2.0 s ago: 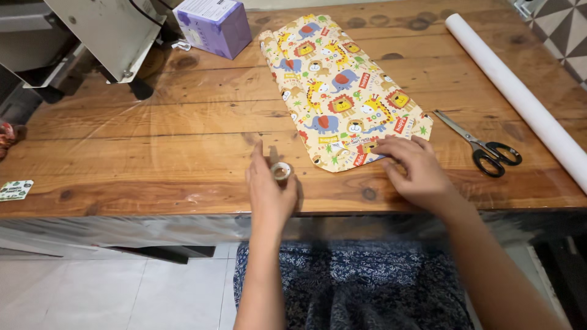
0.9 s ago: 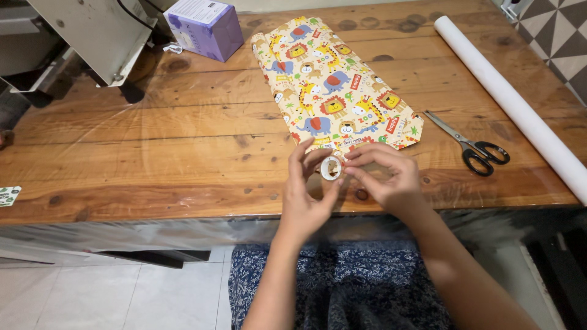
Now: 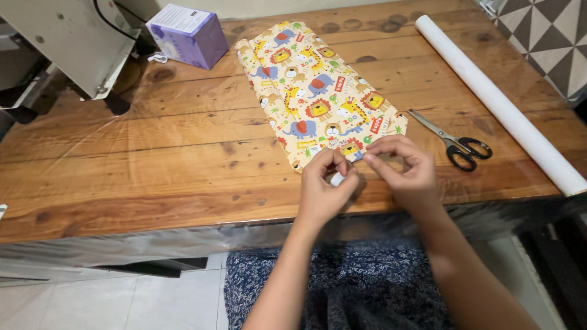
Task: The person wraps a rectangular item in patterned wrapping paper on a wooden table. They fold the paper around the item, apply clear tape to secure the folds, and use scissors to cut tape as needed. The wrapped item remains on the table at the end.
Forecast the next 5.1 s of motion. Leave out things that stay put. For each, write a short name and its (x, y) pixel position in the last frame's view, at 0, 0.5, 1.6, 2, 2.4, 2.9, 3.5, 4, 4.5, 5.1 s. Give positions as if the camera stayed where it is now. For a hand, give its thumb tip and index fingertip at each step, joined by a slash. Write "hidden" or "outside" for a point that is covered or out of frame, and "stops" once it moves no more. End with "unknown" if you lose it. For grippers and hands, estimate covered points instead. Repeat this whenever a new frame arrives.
small roll of clear tape: (338, 179) (358, 180) (336, 178) (328, 174) (328, 183) (329, 185) (330, 189) (333, 189) (317, 191) (285, 182)
black-handled scissors: (452, 142) (452, 142) (444, 171) (459, 189) (404, 182) (396, 184) (433, 152) (436, 145) stops
left hand: (355, 170)/(343, 170) (371, 178)/(380, 172) (343, 164)/(344, 142) (332, 159)/(334, 139) (333, 171)/(338, 152) (334, 171)/(339, 152) (333, 179)/(318, 128) (346, 192)/(326, 134) (327, 198)/(307, 135) (287, 155)/(289, 142)
right hand: (368, 161)/(370, 156) (389, 167)/(394, 157) (458, 177)/(461, 162) (470, 194)/(462, 169) (424, 192)/(419, 169) (415, 191)/(415, 172) (439, 171)/(454, 162) (370, 163)/(369, 148) (348, 158)/(351, 152) (334, 144)/(335, 139)

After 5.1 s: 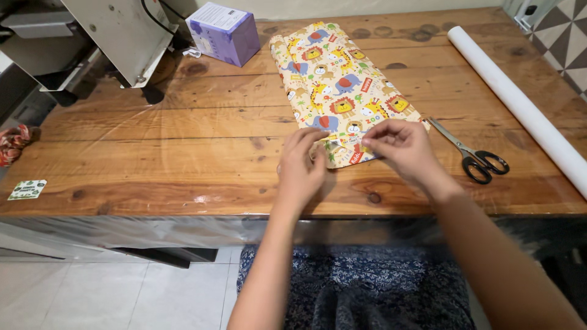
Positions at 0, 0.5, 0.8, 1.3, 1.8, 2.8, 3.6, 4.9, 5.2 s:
animal-print wrapping paper package: (343, 94) (345, 104) (357, 102) stops
small roll of clear tape: (314, 177) (291, 169) stops
left hand: (320, 150)/(324, 137) (356, 170)/(358, 159) (372, 144)/(370, 143) (370, 148)/(356, 134) (360, 146)/(349, 130) (362, 149)/(359, 133) (367, 152)/(353, 131) (367, 162)/(346, 129) (360, 159)/(344, 130)
right hand: (367, 143)/(367, 139) (388, 149)/(392, 143) (390, 153)/(393, 149) (386, 151)/(388, 148) (382, 158)/(385, 158) (378, 168)/(380, 161) (381, 159)/(382, 158) (376, 168)/(383, 164) (372, 170)/(389, 168)

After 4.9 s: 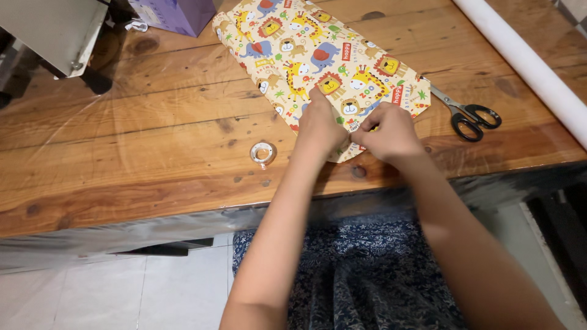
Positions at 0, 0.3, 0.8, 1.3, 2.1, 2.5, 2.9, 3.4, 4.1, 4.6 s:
small roll of clear tape: (262, 152) (262, 152) (262, 152) (262, 152) (268, 156) (322, 158) (342, 164) (344, 164) (356, 170) (369, 164)
left hand: (345, 133)/(319, 99) (338, 130)/(317, 100) (336, 137)/(319, 123) (325, 131)/(318, 124) (277, 166)/(254, 141) (325, 178)/(300, 139) (342, 183)/(320, 138) (344, 182)/(314, 134) (361, 186)/(341, 136) (387, 161)/(365, 161)
right hand: (356, 138)/(364, 132) (353, 141)/(370, 136) (378, 152)/(349, 138) (366, 161)/(346, 142) (346, 161)/(346, 126) (338, 180)/(340, 130) (345, 183)/(346, 131) (347, 184)/(348, 145) (374, 161)/(373, 154) (413, 140)/(412, 139)

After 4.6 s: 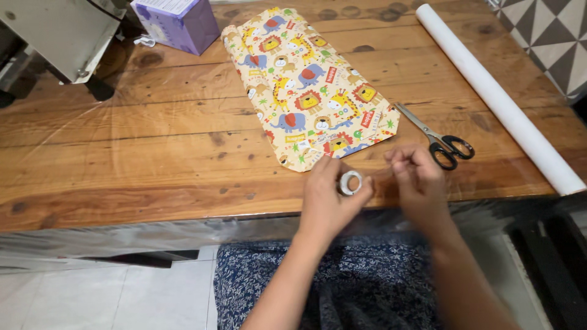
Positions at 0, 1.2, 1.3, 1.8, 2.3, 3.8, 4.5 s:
black-handled scissors: (435, 138) (435, 138) (435, 138) (433, 134) (434, 150) (427, 189) (450, 127)
left hand: (367, 181)/(347, 179) (372, 179)/(393, 164) (372, 181)/(393, 166) (367, 170)/(384, 159) (366, 171)/(370, 148) (354, 172)/(360, 146) (362, 177)/(345, 113)
right hand: (391, 162)/(391, 161) (393, 157)/(398, 154) (393, 156)/(397, 154) (421, 145)/(428, 128) (437, 170)/(448, 157) (443, 199)/(432, 173) (431, 143)/(438, 133)

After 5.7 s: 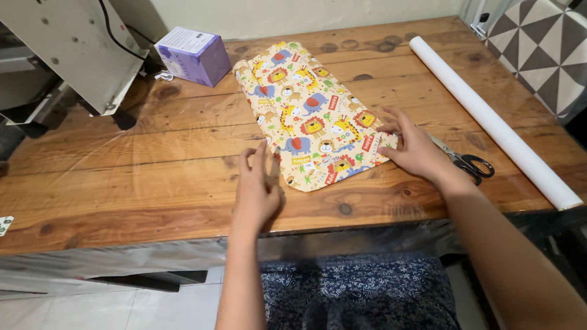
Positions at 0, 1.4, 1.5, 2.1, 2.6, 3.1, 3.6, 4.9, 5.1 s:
left hand: (272, 184)/(264, 142) (350, 175)/(355, 171) (362, 161)/(360, 158) (366, 166)/(363, 173) (370, 178)/(364, 177) (368, 167)/(362, 177) (362, 178)/(351, 180) (362, 181)/(348, 174) (360, 178)/(346, 173)
right hand: (379, 153)/(385, 109) (382, 171)/(384, 163) (379, 173)/(381, 162) (375, 175)/(375, 159) (386, 170)/(379, 160) (377, 164)/(378, 162) (374, 169)/(374, 169) (370, 173)/(373, 168) (370, 174)/(375, 168)

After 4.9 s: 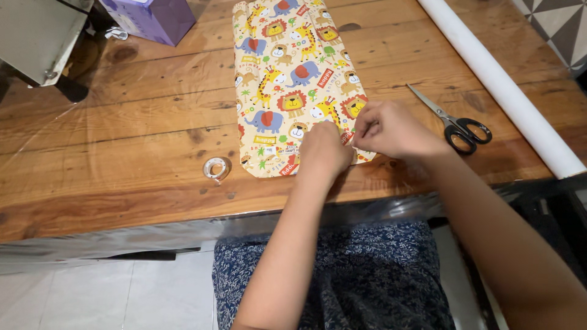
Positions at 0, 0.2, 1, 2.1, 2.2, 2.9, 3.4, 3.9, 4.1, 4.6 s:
animal-print wrapping paper package: (295, 85) (295, 85) (298, 85) (287, 43) (254, 22) (260, 48) (273, 60) (299, 67) (300, 67) (308, 63)
left hand: (349, 151)/(333, 143) (346, 148)/(331, 143) (281, 157)/(272, 135) (244, 81)/(225, 77) (224, 52)/(200, 39) (218, 124)/(214, 96) (209, 145)/(197, 108) (203, 130)/(203, 105) (202, 126)/(209, 104) (210, 128)/(214, 102)
right hand: (357, 142)/(361, 137) (357, 143)/(363, 137) (356, 151)/(356, 126) (328, 147)/(329, 121) (323, 150)/(322, 117) (333, 114)/(328, 46) (304, 97)/(286, 78) (319, 103)/(303, 93) (324, 103)/(310, 93) (334, 104)/(320, 91)

